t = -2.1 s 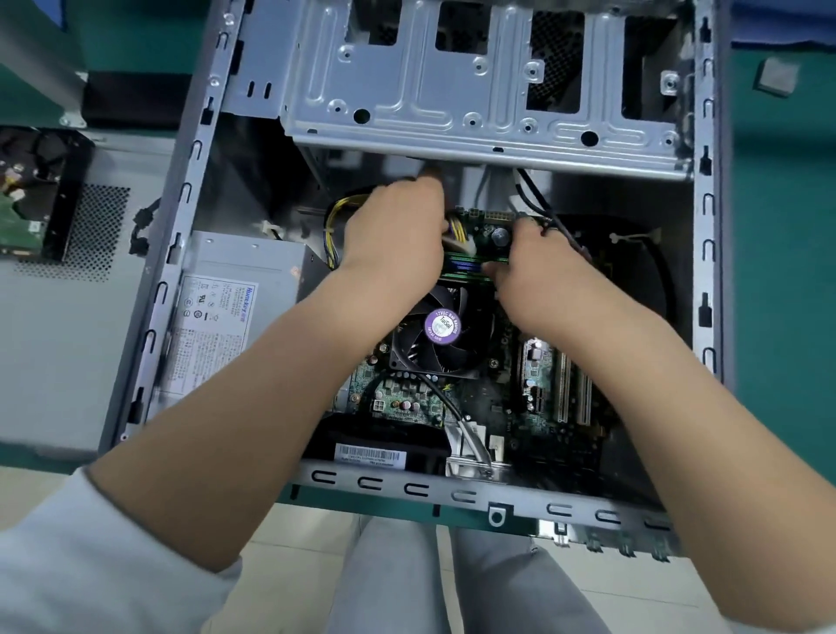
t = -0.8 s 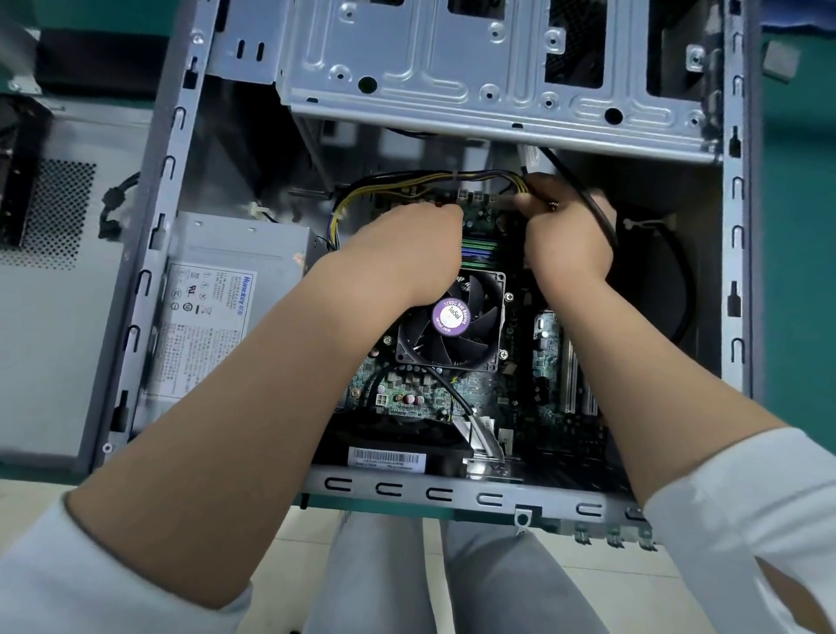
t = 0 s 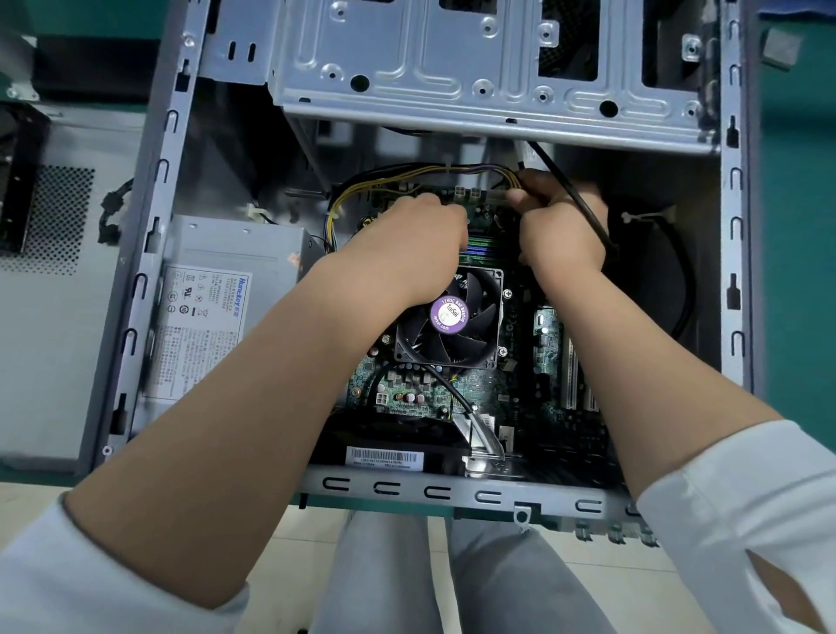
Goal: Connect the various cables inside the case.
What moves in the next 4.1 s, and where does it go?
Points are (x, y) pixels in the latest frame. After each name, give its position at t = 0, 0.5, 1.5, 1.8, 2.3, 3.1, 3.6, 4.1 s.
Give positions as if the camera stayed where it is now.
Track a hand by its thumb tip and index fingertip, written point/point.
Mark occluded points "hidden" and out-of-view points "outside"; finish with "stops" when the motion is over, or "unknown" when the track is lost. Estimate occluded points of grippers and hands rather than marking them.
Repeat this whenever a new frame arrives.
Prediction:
left hand: (431, 234)/(458, 232) (432, 233)/(461, 227) (439, 219)/(461, 179) (494, 227)/(486, 201) (508, 228)/(504, 182) (494, 237)/(485, 207) (489, 233)/(490, 199) (497, 230)/(491, 200)
right hand: (511, 190)/(502, 173) (511, 190)/(507, 179) (515, 189)/(505, 183) (525, 206)/(519, 210) (521, 198)/(531, 204) (524, 196)/(529, 205) (521, 199)/(524, 206) (525, 196)/(534, 199)

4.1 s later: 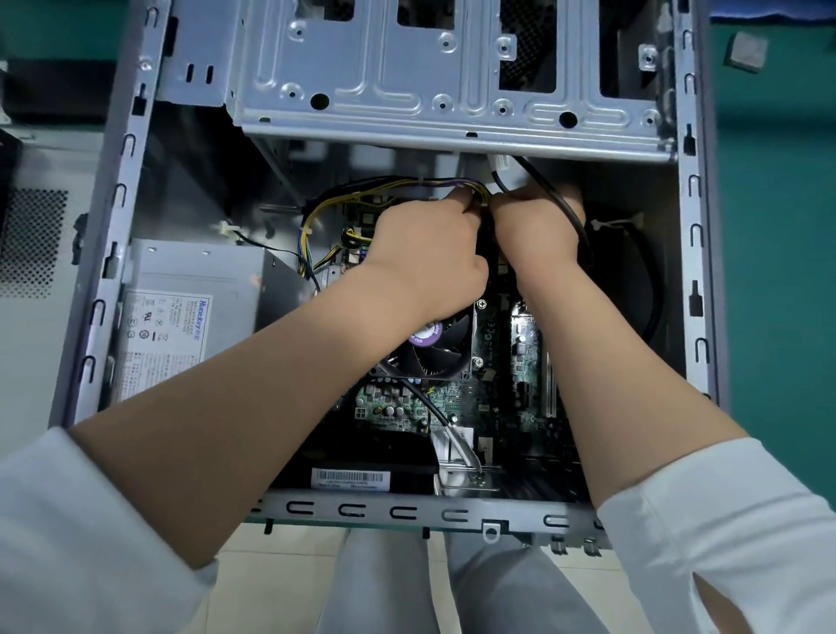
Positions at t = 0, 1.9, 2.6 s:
left hand: (469, 240)/(465, 211) (443, 250)/(437, 220) (449, 250)/(449, 209)
right hand: (499, 205)/(506, 209) (492, 193)/(480, 191) (499, 225)/(494, 203)

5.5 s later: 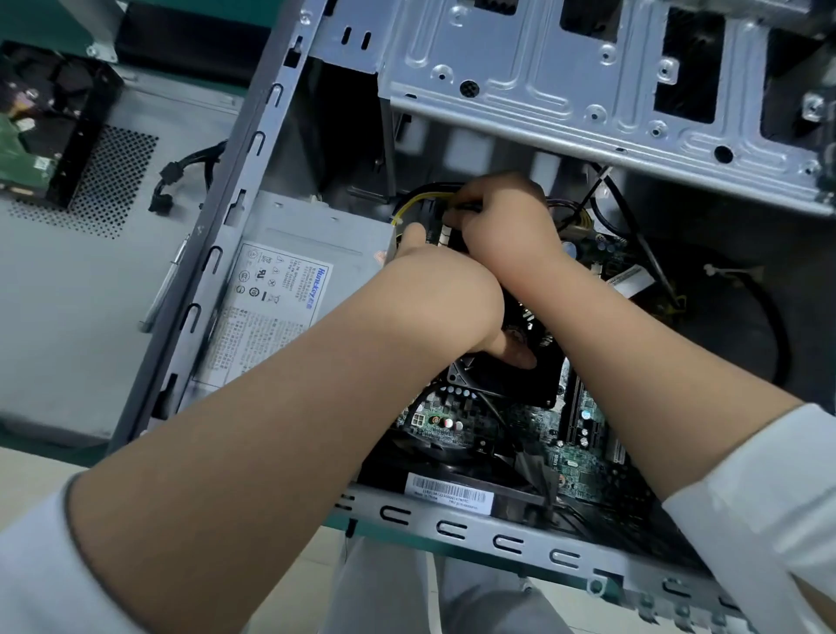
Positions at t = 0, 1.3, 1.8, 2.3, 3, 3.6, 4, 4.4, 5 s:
left hand: (525, 360)/(450, 312) (527, 360)/(474, 291) (526, 362)/(479, 305) (502, 354)/(449, 330) (533, 356)/(470, 307) (533, 356)/(469, 324) (530, 358)/(463, 322) (531, 359)/(465, 322) (511, 279)/(487, 258)
right hand: (447, 208)/(443, 202) (456, 212)/(452, 215) (454, 207)/(462, 200) (450, 204)/(443, 201) (449, 207)/(448, 207) (448, 207)/(451, 208) (443, 202)/(444, 208) (442, 202)/(445, 210) (517, 271)/(482, 232)

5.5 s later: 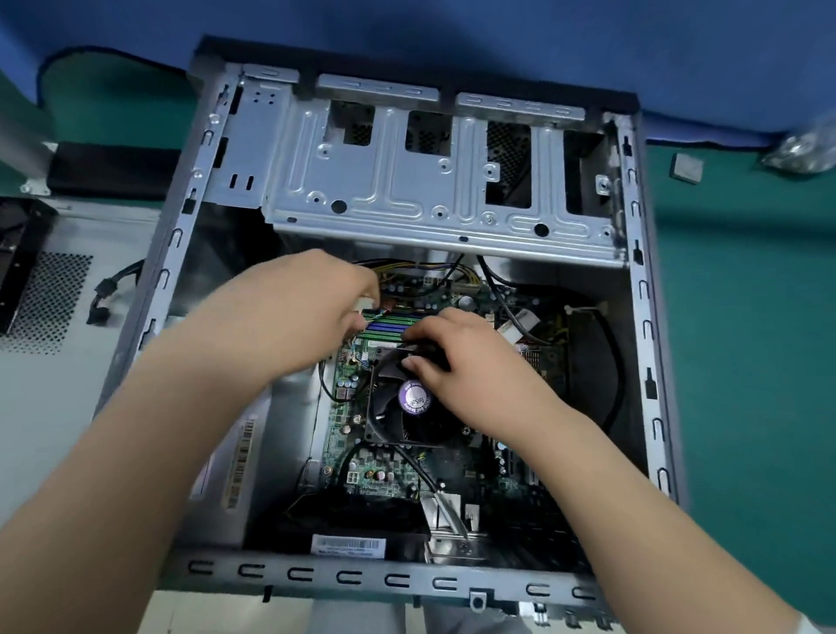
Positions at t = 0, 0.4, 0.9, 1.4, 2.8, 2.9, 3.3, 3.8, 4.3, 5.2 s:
power cable with white four-pin plug: (362, 307) (358, 303) (388, 335) (301, 277) (315, 281) stops
thin fan cable with reddish plug: (342, 399) (376, 356) (376, 358) (381, 339) (398, 324) (398, 324) (399, 326) (377, 310) (377, 306) (387, 316)
left hand: (359, 308)/(380, 297) (387, 311)/(391, 287) (358, 330)/(372, 323) (283, 278)/(312, 279) stops
right hand: (404, 354)/(401, 331) (402, 329)/(407, 326) (395, 346)/(385, 319) (452, 304)/(402, 294) (390, 331)/(422, 315) (387, 330)/(425, 312) (399, 330)/(406, 288) (346, 320)/(376, 306) (372, 307)/(380, 283) (377, 298)/(368, 275)

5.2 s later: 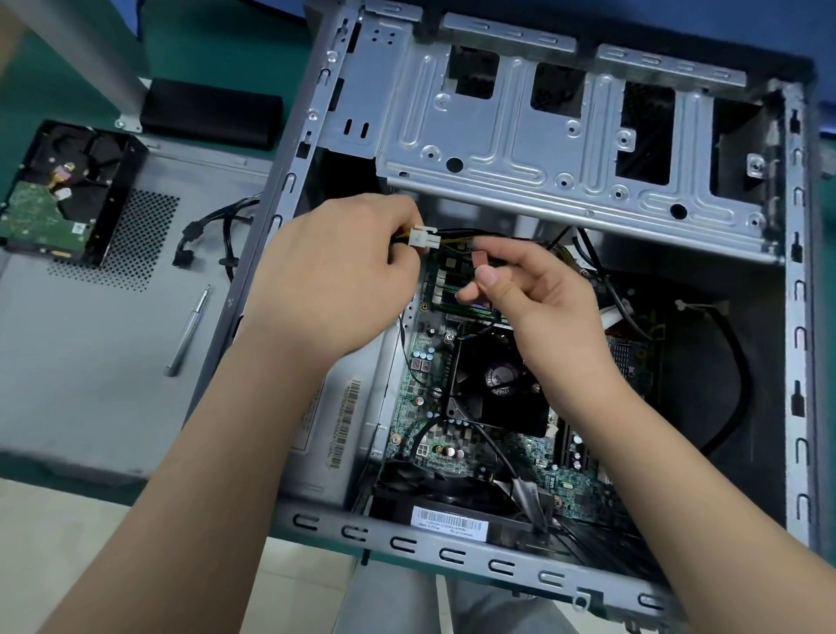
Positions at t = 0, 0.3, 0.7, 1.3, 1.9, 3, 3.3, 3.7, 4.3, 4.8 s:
thin fan cable with reddish plug: (486, 290) (490, 301) (478, 278) (452, 270) (413, 309) (453, 269) (449, 284) (421, 319) (424, 314) hidden
right hand: (478, 269)/(471, 243) (497, 273)/(498, 246) (477, 282)/(472, 266) (455, 264)/(444, 251) (412, 306)/(413, 301) (446, 278)/(444, 232) (467, 291)/(438, 250) (419, 322)/(432, 316) (436, 320)/(432, 325) (435, 323)/(443, 329)

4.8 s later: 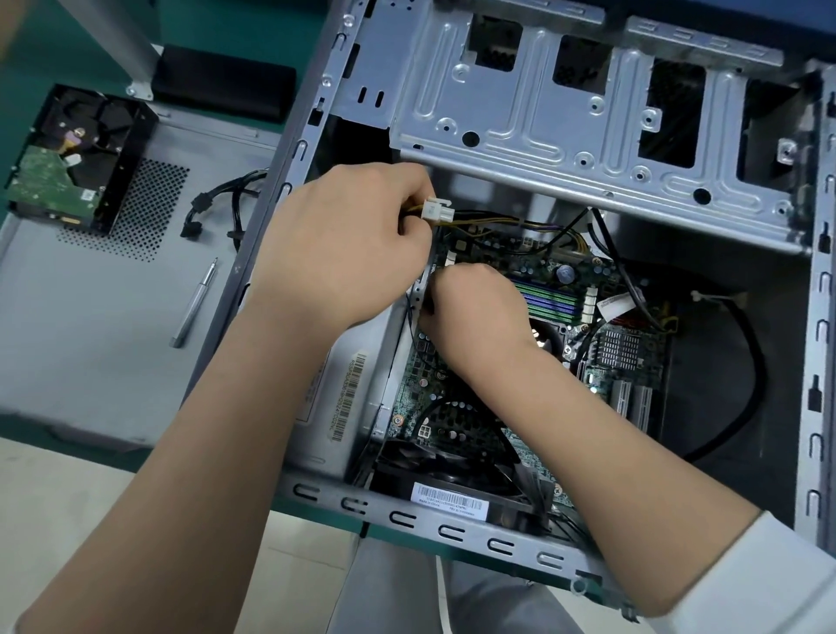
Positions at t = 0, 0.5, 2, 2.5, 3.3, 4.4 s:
right hand: (443, 306)/(450, 311) (441, 301)/(442, 303) (458, 305)/(455, 309) (455, 300)/(446, 301) (433, 294)/(444, 300) (547, 290)/(544, 285)

